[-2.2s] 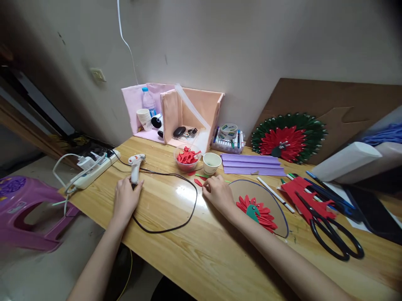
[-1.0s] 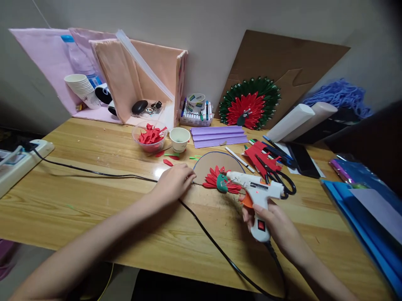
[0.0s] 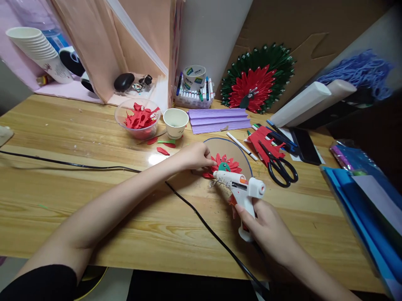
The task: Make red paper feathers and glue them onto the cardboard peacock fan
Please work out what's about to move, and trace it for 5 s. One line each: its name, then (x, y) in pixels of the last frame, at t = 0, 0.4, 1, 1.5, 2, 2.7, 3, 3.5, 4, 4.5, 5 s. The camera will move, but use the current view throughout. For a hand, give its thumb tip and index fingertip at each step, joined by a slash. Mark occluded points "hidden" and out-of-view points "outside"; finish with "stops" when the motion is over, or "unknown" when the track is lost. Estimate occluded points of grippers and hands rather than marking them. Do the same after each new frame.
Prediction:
white hot glue gun: (242, 192) (238, 190) (240, 190) (243, 192) (249, 184) (67, 149) (67, 143) stops
red paper feather: (163, 151) (163, 151) (163, 151) (163, 151) (163, 151) (163, 151) (163, 151) (163, 154) (184, 169) (192, 173) (196, 169)
left hand: (216, 165)/(207, 168) (215, 163)/(207, 166) (214, 163)/(207, 166) (212, 162)/(206, 166) (172, 127)/(169, 143) (71, 168)/(69, 162) (67, 174)/(38, 165) (148, 156)/(147, 149) (193, 176)/(195, 172) (198, 177)/(199, 177) (200, 170)/(200, 171)
right hand: (235, 203)/(236, 214) (232, 201)/(240, 215) (233, 201)/(247, 220) (236, 202)/(244, 217) (240, 195)/(231, 201) (82, 168)/(75, 169) (175, 160)/(174, 161) (170, 156)/(170, 159) (198, 172)/(197, 176) (210, 176)/(210, 178) (209, 169)/(214, 173)

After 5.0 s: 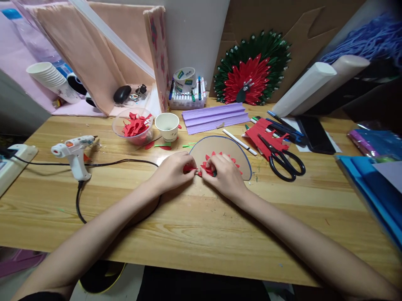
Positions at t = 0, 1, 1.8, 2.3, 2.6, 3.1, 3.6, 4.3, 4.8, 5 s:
red paper feather: (192, 169) (200, 168) (200, 169) (200, 168) (203, 170) (203, 170) (200, 169) stops
left hand: (194, 170)/(195, 171) (206, 171)/(205, 171) (196, 167)/(192, 169) (201, 172)/(204, 170) stops
right hand: (204, 168)/(208, 171) (211, 169)/(215, 173) (214, 176)/(212, 174) (212, 175)/(211, 173) (215, 173)/(213, 172) (215, 172)/(214, 171) (212, 176)/(211, 177) (215, 172)/(214, 171) stops

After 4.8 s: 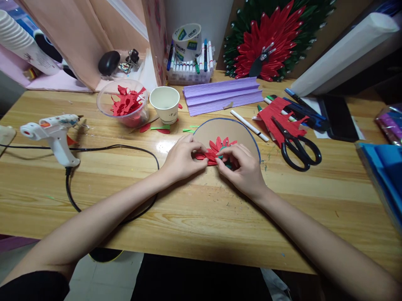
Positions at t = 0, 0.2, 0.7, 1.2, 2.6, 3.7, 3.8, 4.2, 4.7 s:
semicircular cardboard peacock fan: (225, 142) (225, 142) (225, 142) (225, 142) (223, 144) (227, 141) (231, 134) (216, 132) (217, 137)
left hand: (205, 158)/(207, 156) (205, 158)/(207, 157) (202, 158)/(205, 156) (200, 158)/(202, 159) (193, 166)/(188, 144) (196, 138)/(193, 140) (189, 129)/(193, 131) (198, 144)/(189, 127) (180, 124)/(185, 128)
right hand: (219, 159)/(218, 158) (219, 159)/(218, 158) (218, 160)/(215, 159) (214, 165)/(210, 162) (257, 140)/(258, 138) (258, 140)/(261, 149) (268, 134)/(269, 144) (259, 138)/(259, 148) (257, 140)/(260, 150)

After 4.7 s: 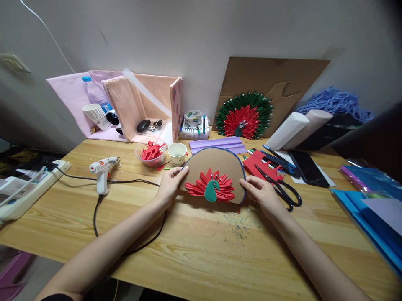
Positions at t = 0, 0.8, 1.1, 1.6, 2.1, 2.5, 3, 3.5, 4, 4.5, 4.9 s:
semicircular cardboard peacock fan: (213, 177) (218, 173) (218, 174) (219, 172) (226, 163) (221, 169) (224, 174) (220, 178) (214, 187) stops
red paper feather: (175, 170) (175, 170) (175, 170) (175, 170) (175, 170) (175, 170) (175, 170) (175, 170) (171, 172) (175, 172) (185, 173)
left hand: (189, 168)/(192, 170) (172, 156)/(180, 158) (189, 176)/(183, 188) (181, 161)/(175, 175) (151, 148)/(152, 148) (187, 177)/(180, 157) (180, 166)/(183, 163) (189, 169)/(188, 189) (173, 172)/(172, 171) (176, 172)/(176, 173) (185, 174)/(188, 174)
right hand: (239, 181)/(246, 189) (248, 177)/(250, 183) (247, 178)/(250, 183) (247, 177)/(251, 183) (250, 173)/(254, 181) (242, 176)/(243, 184) (249, 174)/(244, 178) (244, 176)/(245, 185) (239, 180)/(241, 189) (248, 176)/(246, 184) (240, 184)/(236, 188)

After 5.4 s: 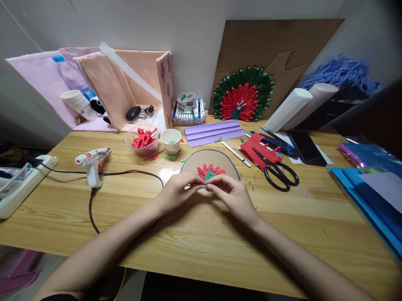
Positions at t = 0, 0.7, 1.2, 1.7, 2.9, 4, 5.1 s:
left hand: (204, 187)/(206, 187) (207, 186)/(209, 186) (209, 185)/(206, 178) (207, 178)/(204, 181) (208, 180)/(207, 182) (203, 182)/(206, 181) (206, 186)/(208, 185)
right hand: (208, 185)/(207, 185) (210, 186)/(208, 185) (213, 184)/(212, 185) (212, 185)/(210, 186) (215, 186)/(212, 185) (214, 185)/(223, 187) (214, 187)/(221, 189)

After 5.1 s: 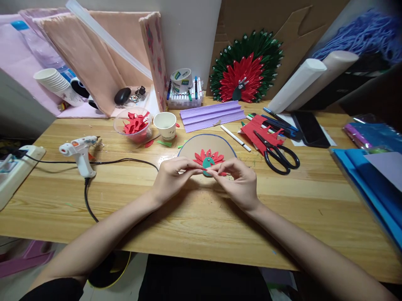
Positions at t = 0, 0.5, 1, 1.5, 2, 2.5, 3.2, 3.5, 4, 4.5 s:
red paper feather: (205, 170) (207, 167) (206, 171) (214, 165) (178, 177) (186, 173) (191, 171) (191, 170) (187, 171) (186, 169)
left hand: (202, 172)/(204, 171) (192, 161)/(192, 161) (204, 174)/(207, 171) (196, 163)/(197, 160) (178, 177)/(179, 177) (183, 176)/(184, 176) (188, 171)/(188, 171) (189, 169)/(188, 170) (185, 173)/(182, 173) (184, 171)/(182, 171)
right hand: (211, 173)/(219, 175) (214, 170)/(227, 174) (209, 174)/(217, 176) (218, 168)/(223, 166) (204, 177)/(205, 176) (196, 172)/(197, 175) (197, 170)/(199, 175) (197, 170)/(199, 172) (201, 169)/(201, 170) (202, 169)/(202, 171)

